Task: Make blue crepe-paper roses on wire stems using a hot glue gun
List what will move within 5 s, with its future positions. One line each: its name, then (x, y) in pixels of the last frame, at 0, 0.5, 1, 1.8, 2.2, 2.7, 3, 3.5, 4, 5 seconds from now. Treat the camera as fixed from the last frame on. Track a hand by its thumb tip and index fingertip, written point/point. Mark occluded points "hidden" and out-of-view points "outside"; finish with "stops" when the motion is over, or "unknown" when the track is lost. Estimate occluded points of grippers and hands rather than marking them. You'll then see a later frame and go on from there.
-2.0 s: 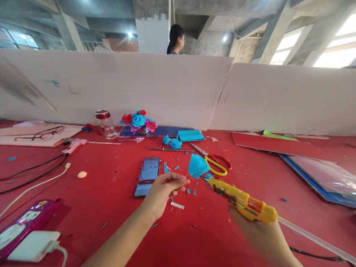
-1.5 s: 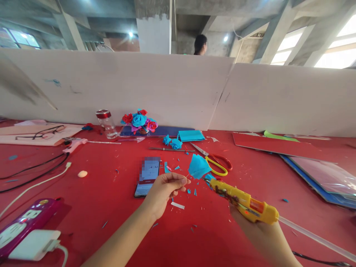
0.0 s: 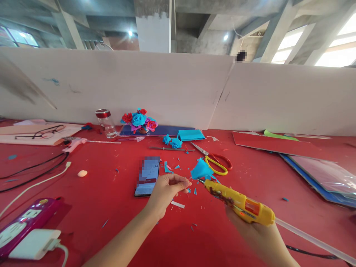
blue crepe-paper rose on a wire stem: (201, 170) (200, 170) (200, 170) (194, 182) (196, 199) (199, 201) (200, 202) (201, 175) (196, 165) (190, 161)
yellow hot glue gun: (245, 205) (241, 205) (243, 204) (270, 171) (258, 176) stops
left hand: (190, 181)/(188, 183) (190, 182)/(187, 184) (190, 182)/(187, 184) (189, 179)/(186, 181) (190, 183)/(188, 188) (193, 186)/(194, 193) (195, 187)/(197, 193) (191, 180)/(194, 192) (184, 177)/(181, 180) (177, 171)/(178, 182)
right hand: (227, 205)/(228, 212) (225, 205)/(224, 210) (226, 203)/(226, 209) (253, 175)/(255, 183) (244, 178)/(246, 181) stops

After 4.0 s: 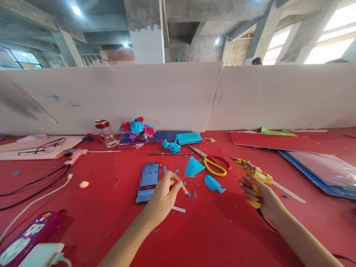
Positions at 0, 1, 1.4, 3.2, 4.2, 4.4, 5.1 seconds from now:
blue crepe-paper rose on a wire stem: (193, 168) (188, 164) (191, 164) (180, 156) (196, 161) (203, 157) (197, 156)
yellow hot glue gun: (257, 176) (256, 175) (255, 176) hidden (273, 187) stops
left hand: (182, 180)/(180, 184) (175, 175)/(178, 186) (179, 177)/(178, 183) (182, 176)/(184, 179) (192, 186)/(193, 185) (196, 193)/(200, 199) (196, 195)/(198, 212)

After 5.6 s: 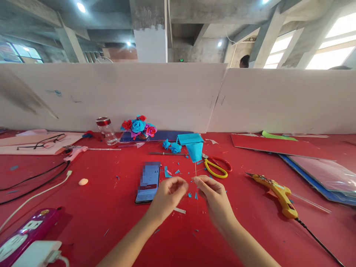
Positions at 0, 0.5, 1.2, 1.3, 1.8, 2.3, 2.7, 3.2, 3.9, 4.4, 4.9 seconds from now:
blue crepe-paper rose on a wire stem: (195, 152) (178, 163) (164, 158) (167, 158) (171, 158) (172, 152) (188, 161) (190, 163) (186, 160) (183, 157) (197, 168)
left hand: (191, 183)/(191, 190) (184, 177)/(185, 180) (174, 169)/(168, 180) (175, 170)/(172, 179) (183, 176)/(181, 182) (178, 172)/(178, 179) (191, 184)/(191, 192) (192, 185)/(192, 191) (189, 182)/(188, 191) (186, 179)/(185, 187) (197, 191)/(197, 197)
right hand: (194, 178)/(193, 183) (184, 187)/(185, 197) (188, 205)/(194, 217) (189, 206)/(196, 219) (190, 211)/(199, 225) (226, 220)/(228, 230) (202, 185)/(203, 192) (193, 177)/(193, 180) (197, 181)/(196, 186) unknown

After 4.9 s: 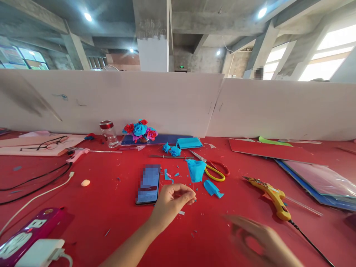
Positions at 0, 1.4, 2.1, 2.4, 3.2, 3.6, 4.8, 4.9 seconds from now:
blue crepe-paper rose on a wire stem: (196, 171) (201, 210) (200, 209) (202, 213) (200, 213) (199, 214) (198, 205) (198, 205)
left hand: (195, 191)/(195, 198) (196, 196)/(203, 203) (193, 197)/(202, 200) (195, 198)/(204, 204) (195, 200)/(204, 200) (195, 201)/(204, 202) (185, 190)/(195, 191) (186, 190)/(195, 192)

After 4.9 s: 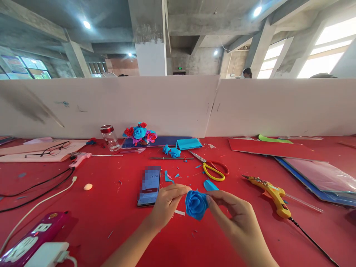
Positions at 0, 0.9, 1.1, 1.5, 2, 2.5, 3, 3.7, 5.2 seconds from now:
blue crepe-paper rose on a wire stem: (196, 205) (198, 209) (198, 207) (197, 204) (204, 211) (205, 216) (206, 223) (207, 223) (201, 211)
left hand: (185, 191)/(194, 192) (186, 193)/(196, 197) (184, 192)/(194, 194) (180, 192)/(191, 190) (185, 199)/(194, 194) (186, 201)/(195, 196) (190, 204)/(196, 200) (188, 204)/(198, 199) (186, 200)/(193, 194)
right hand: (205, 197)/(201, 202) (204, 198)/(199, 206) (204, 198)/(198, 200) (204, 197)/(198, 203) (208, 196)/(207, 207) (207, 202)/(206, 210) (217, 222)/(208, 221) (205, 195)/(205, 205) (209, 205)/(204, 203)

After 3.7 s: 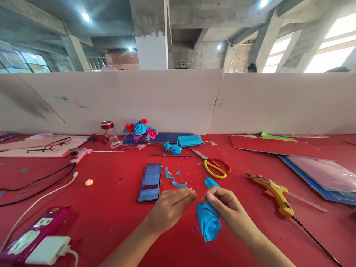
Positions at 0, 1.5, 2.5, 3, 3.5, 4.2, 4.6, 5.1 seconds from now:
blue crepe-paper rose on a wire stem: (208, 221) (203, 209) (203, 205) (203, 206) (206, 212) (201, 206) (198, 199) (196, 196)
left hand: (190, 202)/(200, 197) (187, 197)/(194, 192) (186, 194)/(193, 190) (186, 195)/(193, 191) (191, 198)/(195, 194) (192, 198)/(198, 200) (190, 194)/(191, 203) (189, 192)/(192, 197)
right hand: (207, 193)/(206, 203) (211, 203)/(206, 201) (210, 194)/(207, 197) (211, 197)/(206, 195) (210, 195)/(211, 206) (216, 194)/(216, 207) (209, 204)/(209, 211) (205, 205)/(202, 210)

